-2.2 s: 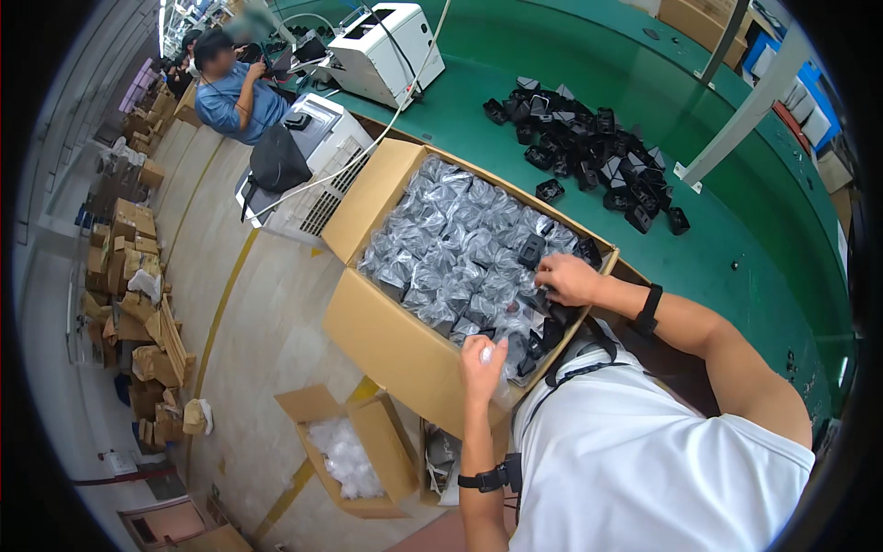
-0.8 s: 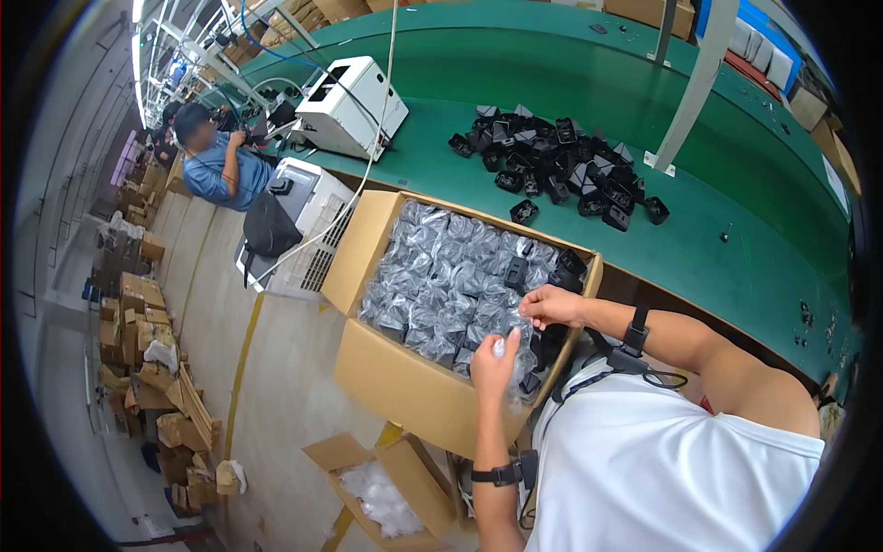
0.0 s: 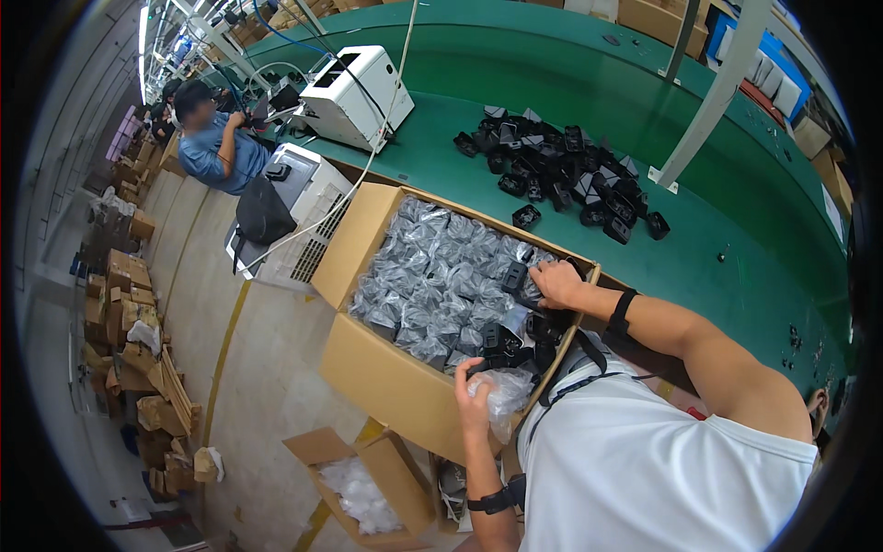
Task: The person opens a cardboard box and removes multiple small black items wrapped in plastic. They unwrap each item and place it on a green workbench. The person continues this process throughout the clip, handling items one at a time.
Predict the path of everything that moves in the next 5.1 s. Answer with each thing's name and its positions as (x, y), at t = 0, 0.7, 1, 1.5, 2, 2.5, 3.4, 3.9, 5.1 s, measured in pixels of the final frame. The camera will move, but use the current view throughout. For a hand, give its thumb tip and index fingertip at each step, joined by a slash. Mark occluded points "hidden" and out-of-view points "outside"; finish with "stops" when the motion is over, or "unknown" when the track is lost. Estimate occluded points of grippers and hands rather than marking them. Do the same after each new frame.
crumpled bunch of clear plastic bags: (499, 391) (504, 360) (499, 380) (499, 391) (508, 379) (506, 376) (495, 368) (491, 378) (500, 406)
small clear plastic bag: hidden hidden hidden hidden hidden hidden hidden (480, 300) (490, 347)
left hand: (488, 379)/(485, 368) (508, 336)/(500, 351) (496, 367)/(486, 373) (481, 383)/(482, 382) (504, 357)/(494, 362) (497, 380)/(488, 387) (508, 357)/(481, 345) (485, 368)/(478, 381) (502, 389)/(484, 386)
right hand: (541, 305)/(538, 279) (524, 307)/(530, 308) (548, 278)/(550, 266) (555, 282)/(557, 271) (534, 302)/(543, 302) (517, 286)/(513, 282) (504, 352)/(503, 346) (475, 306)/(489, 290) (510, 336)/(516, 327)

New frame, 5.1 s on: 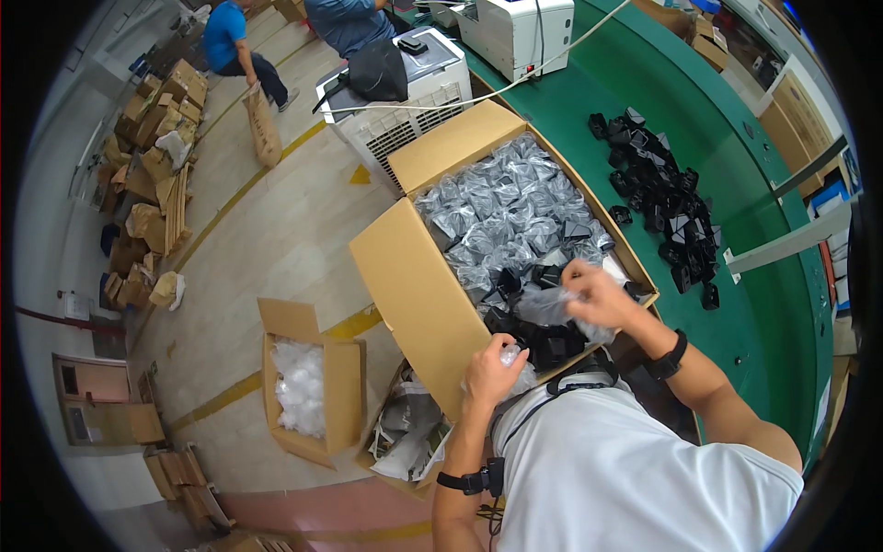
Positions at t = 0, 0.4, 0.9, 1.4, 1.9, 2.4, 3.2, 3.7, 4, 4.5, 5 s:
crumpled bunch of clear plastic bags: (515, 367) (507, 327) (497, 286) (508, 275) (480, 237) (473, 302) (504, 340) (512, 356) (495, 315) (491, 314) (487, 322)
small clear plastic bag: hidden hidden hidden hidden hidden hidden hidden hidden (514, 290) (520, 285) (554, 292)
left hand: (527, 352)/(510, 340) (492, 296)/(490, 293) (456, 273)/(483, 263) (453, 258)/(474, 248) (460, 241)/(456, 220) (472, 274)/(473, 257) (505, 353)/(509, 324) (514, 360)/(520, 342) (494, 324)/(494, 312) (505, 318)/(506, 314) (483, 305)/(485, 306)
right hand: (570, 305)/(578, 300) (503, 315)/(501, 287) (479, 271)/(481, 271) (480, 289)/(485, 275) (459, 237)/(461, 236) (471, 310)/(453, 271) (552, 292)/(556, 286) (542, 323)/(562, 310) (506, 293)/(528, 275) (519, 278)/(523, 272) (576, 298)/(577, 293)

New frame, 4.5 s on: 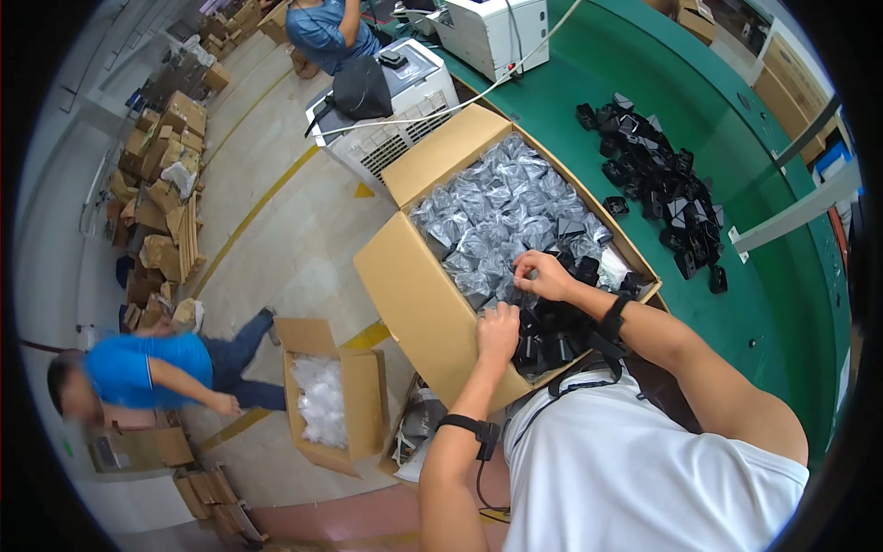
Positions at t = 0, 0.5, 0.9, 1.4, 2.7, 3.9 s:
crumpled bunch of clear plastic bags: (494, 317) (487, 327) (526, 326) (567, 330) (556, 270) (578, 273)
small clear plastic bag: (519, 287) (550, 292) (564, 288) hidden hidden hidden
left hand: (508, 320)/(508, 316) (482, 311)/(484, 312) (520, 320)/(516, 321) (567, 322)/(555, 304) (567, 258)/(551, 260) (585, 264)/(564, 238)
right hand: (517, 280)/(521, 274) (573, 295)/(573, 290) (572, 288)/(576, 280) (594, 242)/(589, 234) (575, 249)/(570, 231) (581, 251)/(565, 246)

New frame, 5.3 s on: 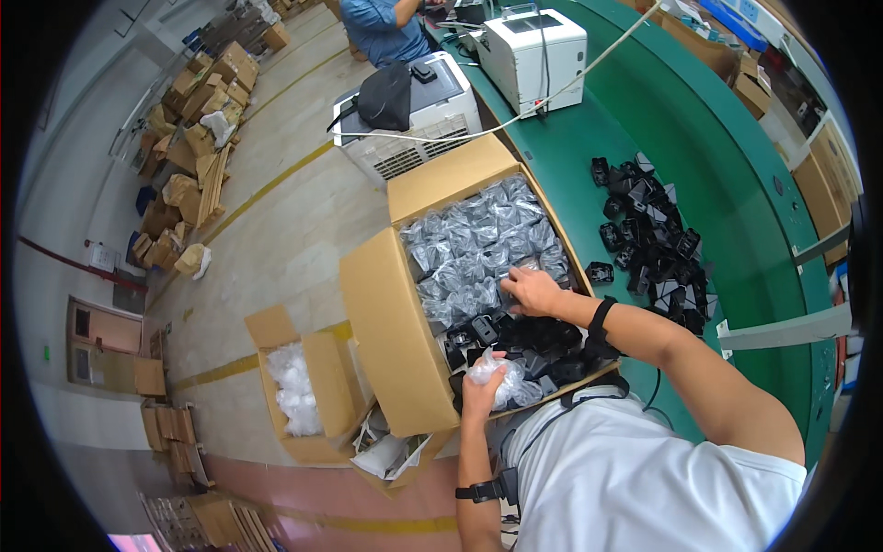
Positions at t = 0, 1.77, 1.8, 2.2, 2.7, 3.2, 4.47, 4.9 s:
crumpled bunch of clear plastic bags: (499, 379) (499, 405) (497, 403) (479, 414) (456, 386) (475, 404) (483, 416) (465, 410)
small clear plastic bag: (513, 287) (489, 307) (488, 308) (468, 300) hidden hidden hidden hidden
left hand: (503, 367)/(503, 359) (510, 417)/(514, 401) (508, 415)/(512, 400) (489, 424)/(496, 408) (467, 384)/(470, 351) (489, 410)/(489, 406) (498, 429)/(499, 412) (486, 418)/(481, 420)
right hand: (513, 303)/(511, 293) (506, 306)/(512, 311) (505, 306)/(509, 312) (498, 301)/(505, 311) (446, 359)/(455, 361) (435, 323)/(429, 305) (457, 335)/(465, 316) (476, 320)/(481, 313)

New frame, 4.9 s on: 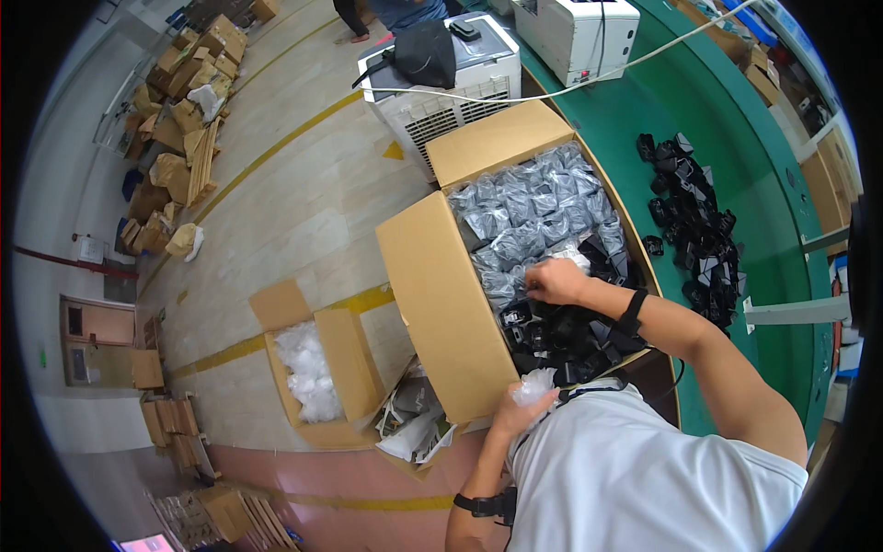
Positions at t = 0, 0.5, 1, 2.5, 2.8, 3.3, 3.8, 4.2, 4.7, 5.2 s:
crumpled bunch of clear plastic bags: (533, 388) (533, 384) (533, 381) (518, 370) (527, 354) (534, 366) (531, 348) (513, 341) stops
small clear plastic bag: (508, 286) (502, 289) (500, 291) (506, 292) (528, 321) hidden hidden hidden hidden hidden
left hand: (556, 394)/(548, 397) (555, 390)/(549, 393) (555, 386)/(549, 388) (527, 371)/(521, 352) (539, 355)/(531, 336) (547, 370)/(549, 347) (548, 347)/(534, 316) (516, 330)/(517, 327) (522, 337)/(522, 333) (520, 331)/(517, 324)
right hand: (532, 292)/(536, 284) (519, 294)/(519, 289) (518, 298)/(519, 292) (525, 303)/(529, 297) (545, 353)/(541, 347) (599, 248)/(596, 242) (575, 283)/(577, 281) (537, 277)/(536, 269) (548, 258)/(554, 222) (560, 242)/(558, 228)

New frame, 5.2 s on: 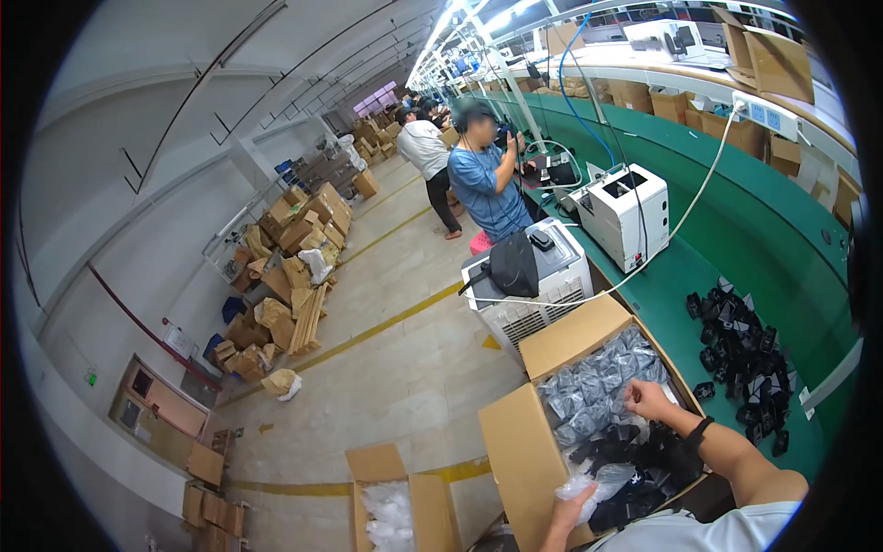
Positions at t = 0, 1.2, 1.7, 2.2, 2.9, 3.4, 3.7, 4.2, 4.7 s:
crumpled bunch of clear plastic bags: (589, 489) (595, 488) (598, 493) (586, 524) (579, 515) (596, 512) (585, 509) (598, 498) (590, 509)
small clear plastic bag: hidden hidden hidden hidden (564, 434) (568, 434) (569, 430) (601, 480) hidden
left hand: (592, 484)/(590, 479) (599, 483)/(590, 484) (601, 492)/(600, 483) (590, 520)/(591, 518) (583, 507)/(581, 502) (604, 507)/(599, 512) (592, 504)/(588, 507) (602, 498)/(597, 494) (593, 506)/(588, 498)
right hand: (627, 409)/(625, 397) (583, 429)/(581, 417) (577, 428)/(575, 421) (601, 448)/(598, 432) (599, 442)/(597, 437) (576, 445)/(584, 431) (571, 442)/(580, 437) (598, 468)/(608, 479) (608, 428)/(620, 417)

